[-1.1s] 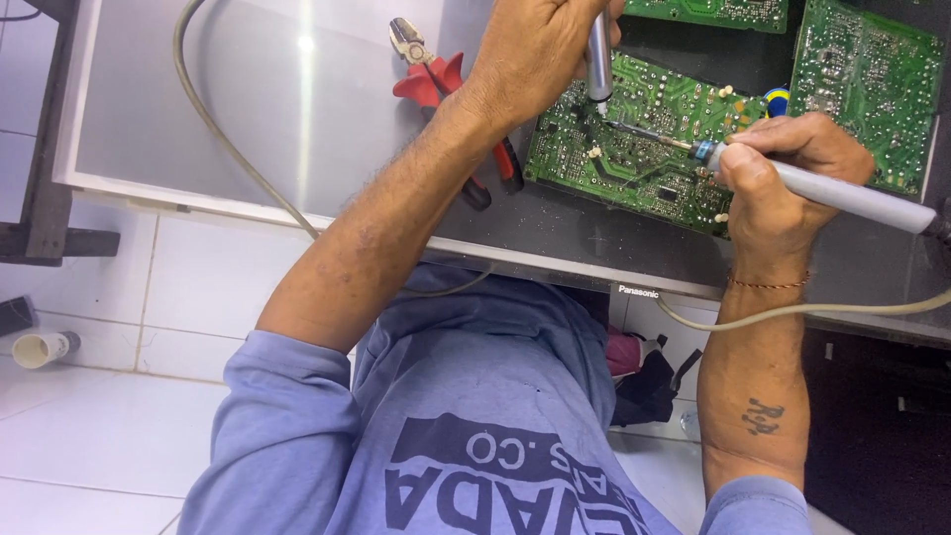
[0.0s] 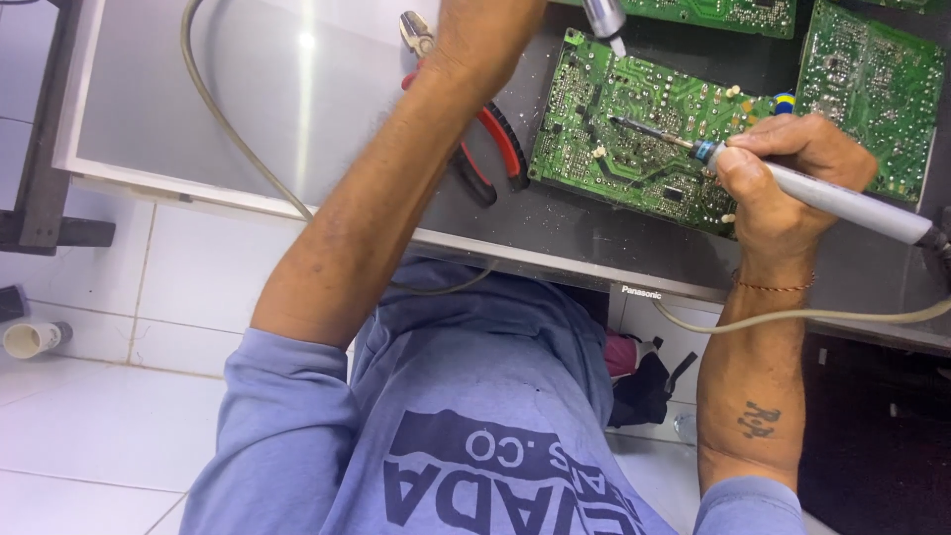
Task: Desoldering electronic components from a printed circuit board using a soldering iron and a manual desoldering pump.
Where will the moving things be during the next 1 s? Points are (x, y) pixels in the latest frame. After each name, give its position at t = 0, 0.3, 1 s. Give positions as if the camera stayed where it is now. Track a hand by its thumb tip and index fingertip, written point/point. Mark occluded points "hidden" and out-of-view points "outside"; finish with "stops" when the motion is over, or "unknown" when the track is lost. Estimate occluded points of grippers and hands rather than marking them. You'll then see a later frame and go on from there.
silver desoldering pump: (603, 15) (571, 33) (623, 55)
left hand: (611, 27)/(607, 9) (585, 34)/(579, 21) (485, 118)/(476, 115)

